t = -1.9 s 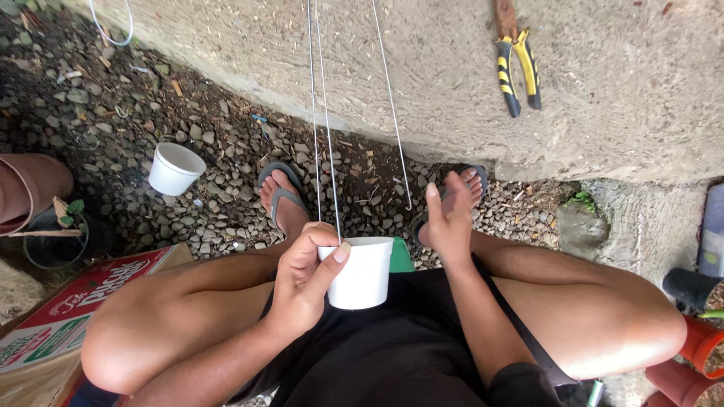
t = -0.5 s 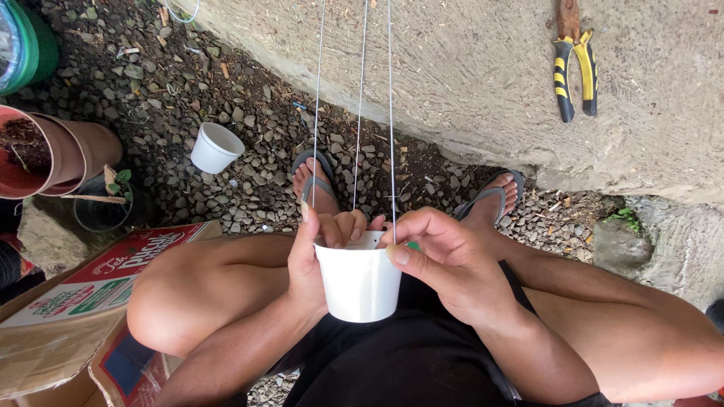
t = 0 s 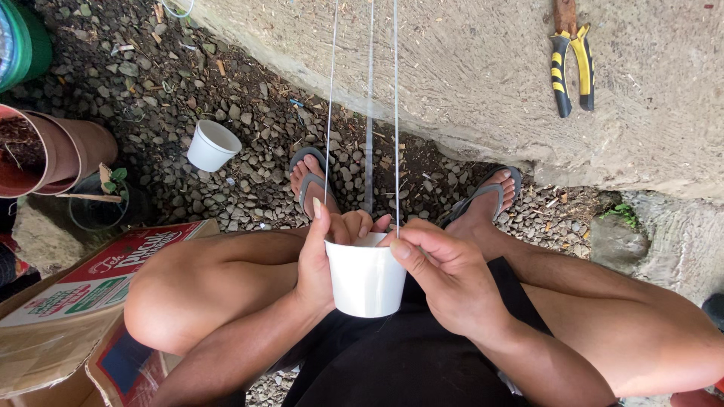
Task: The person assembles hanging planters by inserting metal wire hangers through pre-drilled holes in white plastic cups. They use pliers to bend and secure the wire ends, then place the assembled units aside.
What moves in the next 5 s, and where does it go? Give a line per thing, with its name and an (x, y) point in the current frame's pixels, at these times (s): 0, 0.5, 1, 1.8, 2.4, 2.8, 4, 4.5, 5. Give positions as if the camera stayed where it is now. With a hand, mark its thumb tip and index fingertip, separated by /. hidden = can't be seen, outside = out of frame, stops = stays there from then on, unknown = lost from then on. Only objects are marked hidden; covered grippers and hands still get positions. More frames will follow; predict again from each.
white plastic cup: (366, 277) (379, 252) (379, 248) (368, 261) (369, 260) (373, 258) (383, 236) (390, 222) (388, 218)
three-pronged metal wire hanger: (370, 113) (376, 105) (371, 104) (411, 111) (412, 110) (413, 111) (396, 102) (380, 95) (362, 88)
left hand: (318, 203)/(337, 256) (378, 236)/(377, 205) (347, 220)/(376, 206) (315, 218)/(389, 225) (319, 216)/(391, 222) (321, 211)/(397, 214) (387, 247)/(359, 199) (381, 232)/(371, 198) (388, 220)/(379, 191)
right hand: (395, 249)/(379, 248) (385, 231)/(380, 215) (439, 174)/(426, 164) (409, 232)/(400, 232) (405, 233)/(398, 231) (401, 231)/(410, 226) (416, 237)/(423, 195) (405, 228)/(417, 189) (393, 231)/(418, 184)

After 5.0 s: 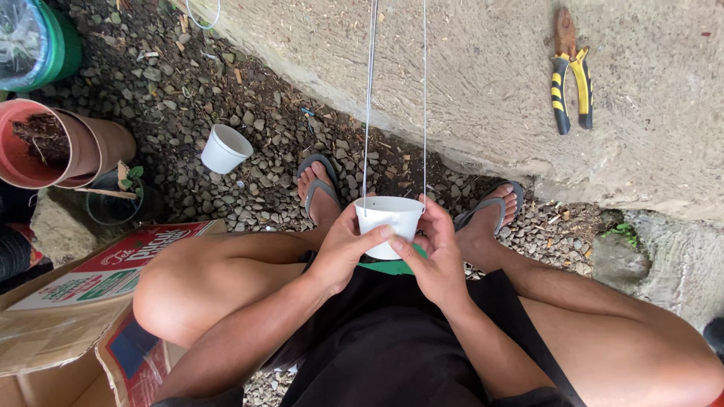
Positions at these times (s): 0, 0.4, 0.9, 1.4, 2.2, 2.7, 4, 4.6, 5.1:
white plastic cup: (389, 226) (383, 230) (386, 243) (382, 236) (341, 268) (335, 268) (347, 257) (392, 260) (379, 269)
three-pronged metal wire hanger: (370, 102) (370, 90) (390, 101) (437, 106) (384, 117) (395, 112) (404, 102) (417, 121) (394, 124)
left hand: (389, 228)/(382, 200) (384, 230)/(370, 198) (385, 268)/(373, 213) (349, 221)/(387, 206) (295, 223)/(388, 243) (301, 231)/(378, 251) (299, 221)/(384, 232) (353, 238)/(411, 230) (336, 247)/(415, 252)
right hand: (394, 239)/(420, 195) (387, 169)/(370, 162) (373, 188)/(365, 180) (413, 190)/(407, 175) (407, 225)/(396, 191) (397, 234)/(388, 205) (393, 233)/(378, 209) (433, 229)/(420, 224) (425, 235)/(409, 232)

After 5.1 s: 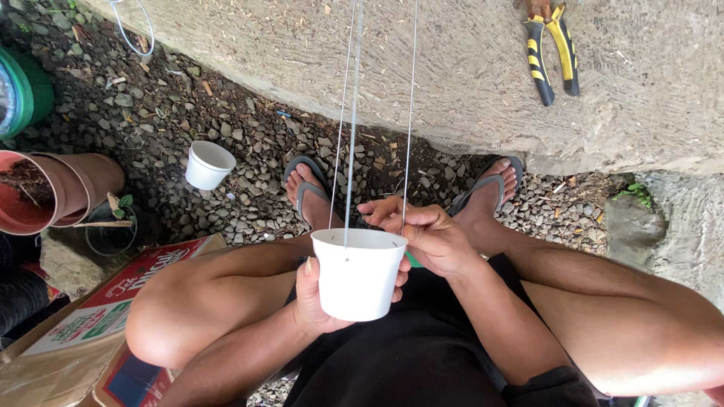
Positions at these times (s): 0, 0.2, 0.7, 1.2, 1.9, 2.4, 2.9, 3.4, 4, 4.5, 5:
white plastic cup: (358, 275) (365, 274) (391, 263) (414, 251) (415, 254) (402, 247) (366, 229) (359, 227) (344, 232) (354, 229) (361, 229)
three-pronged metal wire hanger: (354, 119) (369, 116) (437, 113) (428, 87) (449, 36) (408, 31) outside outside outside outside outside
yellow and black pliers: (546, 29) (546, 29) (546, 29) (546, 29) (546, 29) (546, 29) (553, 11) outside (537, 105) (688, 67) (591, 62)
left hand: (307, 259)/(397, 250) (315, 264)/(400, 249) (385, 283)/(402, 238) (423, 304)/(414, 214) (428, 318)/(402, 204) (416, 321)/(392, 193) (383, 315)/(350, 165) (286, 295)/(335, 150) (281, 295)/(324, 163) (287, 292)/(335, 158) (299, 291)/(336, 159)
right hand: (403, 232)/(386, 231) (407, 230)/(387, 235) (464, 234)/(399, 206) (422, 270)/(415, 180) (423, 205)/(402, 176) (376, 179)/(367, 173) (526, 9)/outside outside (533, 164)/(497, 172) (652, 92)/(636, 59) (577, 32)/(581, 17)

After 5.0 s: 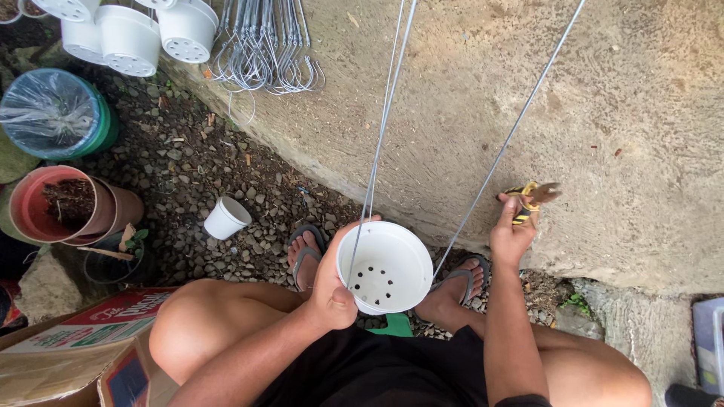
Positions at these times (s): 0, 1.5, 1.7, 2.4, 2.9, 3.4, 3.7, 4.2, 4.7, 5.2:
white plastic cup: (385, 267) (392, 273) (394, 274) (396, 291) (398, 295) (398, 293) (403, 296) stops
three-pronged metal wire hanger: (386, 113) (434, 115) (431, 118) (434, 155) (468, 159) (462, 151) (515, 163) (493, 162) (490, 158) (504, 155)
yellow and black pliers: (527, 199) (479, 249) (468, 271) (457, 247) (468, 229) (481, 233) (456, 247) (444, 250) stops
left hand: (343, 297)/(369, 222) (352, 305)/(376, 230) (353, 304)/(378, 233) (355, 322)/(382, 250) (357, 325)/(386, 255) (356, 324)/(384, 252) (360, 331)/(389, 258) (357, 327)/(387, 259) stops
right hand: (516, 178)/(518, 171) (492, 231)/(479, 237) (467, 269)/(454, 263) (482, 271)/(468, 235) (517, 256)/(486, 224) (496, 261)/(469, 231) (507, 257)/(481, 229) (463, 293)/(467, 228) (479, 260)/(465, 223) (475, 255)/(467, 218)

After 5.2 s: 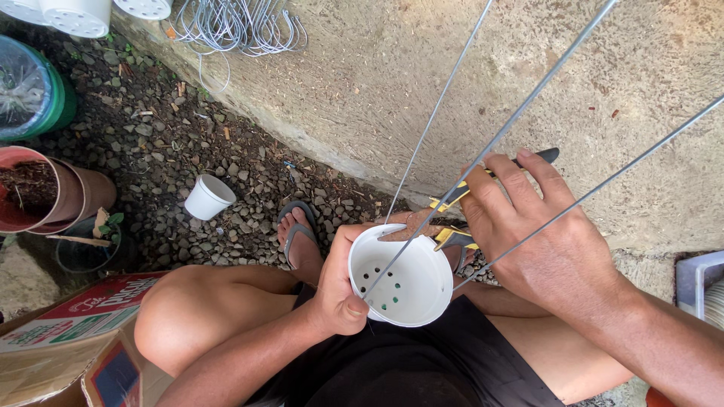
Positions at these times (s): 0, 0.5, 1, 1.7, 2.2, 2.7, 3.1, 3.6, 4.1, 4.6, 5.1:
three-pronged metal wire hanger: (516, 115) (523, 115) (493, 115) (515, 114) (515, 113) (604, 127) (593, 129) (508, 109) (522, 109) (496, 106) (439, 102)
yellow and black pliers: (442, 220) (444, 218) (444, 216) (438, 210) (437, 209) (455, 209) (457, 217) (452, 214) (450, 215) (449, 214) (465, 205)
left hand: (358, 307)/(381, 236) (360, 309)/(379, 240) (363, 307)/(379, 242) (360, 311)/(371, 245) (362, 311)/(372, 245) (369, 317)/(376, 250) (364, 317)/(381, 247) (360, 309)/(375, 244) (360, 311)/(377, 243) (354, 314)/(373, 249) (349, 309)/(372, 248)
right hand: (481, 226)/(471, 187) (485, 217)/(474, 188) (484, 217)/(472, 188) (481, 210)/(467, 184) (480, 213)/(462, 184) (504, 224)/(464, 197) (500, 225)/(483, 202) (492, 219)/(481, 196) (496, 224)/(487, 208) (489, 223)/(484, 209) (511, 226)/(474, 204)

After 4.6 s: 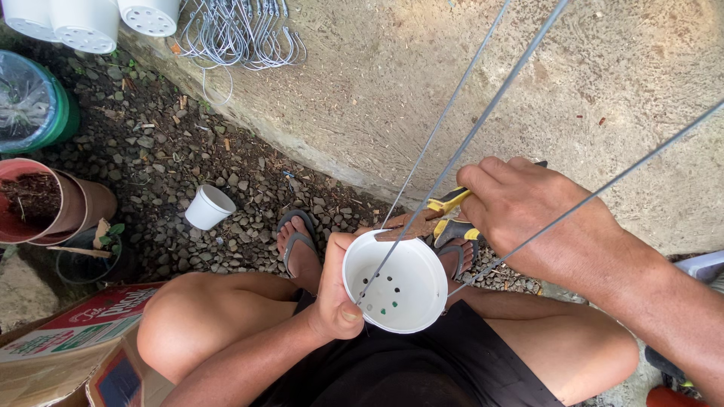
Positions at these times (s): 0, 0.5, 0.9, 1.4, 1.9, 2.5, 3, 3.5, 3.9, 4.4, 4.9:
white plastic cup: (395, 282) (395, 279) (396, 259) (393, 230) (382, 214) (374, 226) (382, 254) (394, 277) (403, 286) (408, 281) (410, 282)
three-pronged metal wire hanger: (484, 115) (431, 112) (428, 100) (446, 54) (445, 56) (330, 66) (400, 90) (432, 106) (458, 111) (476, 120) (469, 123)
yellow and black pliers: (443, 217) (458, 209) (429, 184) (451, 175) (468, 204) (469, 249) (505, 209) (466, 186) (471, 186) (483, 226) (481, 229)
left hand: (354, 313)/(371, 252) (349, 309)/(370, 252) (352, 292)/(374, 233) (347, 231)/(342, 195) (413, 266)/(338, 166) (407, 278)/(354, 187) (389, 296)/(388, 224) (391, 321)/(408, 249) (406, 347)/(406, 247) (414, 338)/(409, 243) (415, 339)/(410, 241)
right hand: (481, 224)/(476, 212) (502, 229)/(467, 208) (437, 217)/(395, 209) (450, 206)/(403, 178) (434, 229)/(418, 181) (423, 255)/(431, 213) (480, 223)/(473, 209) (443, 217)/(430, 212) (450, 213)/(445, 206) (537, 224)/(511, 204) (532, 232)/(518, 199)

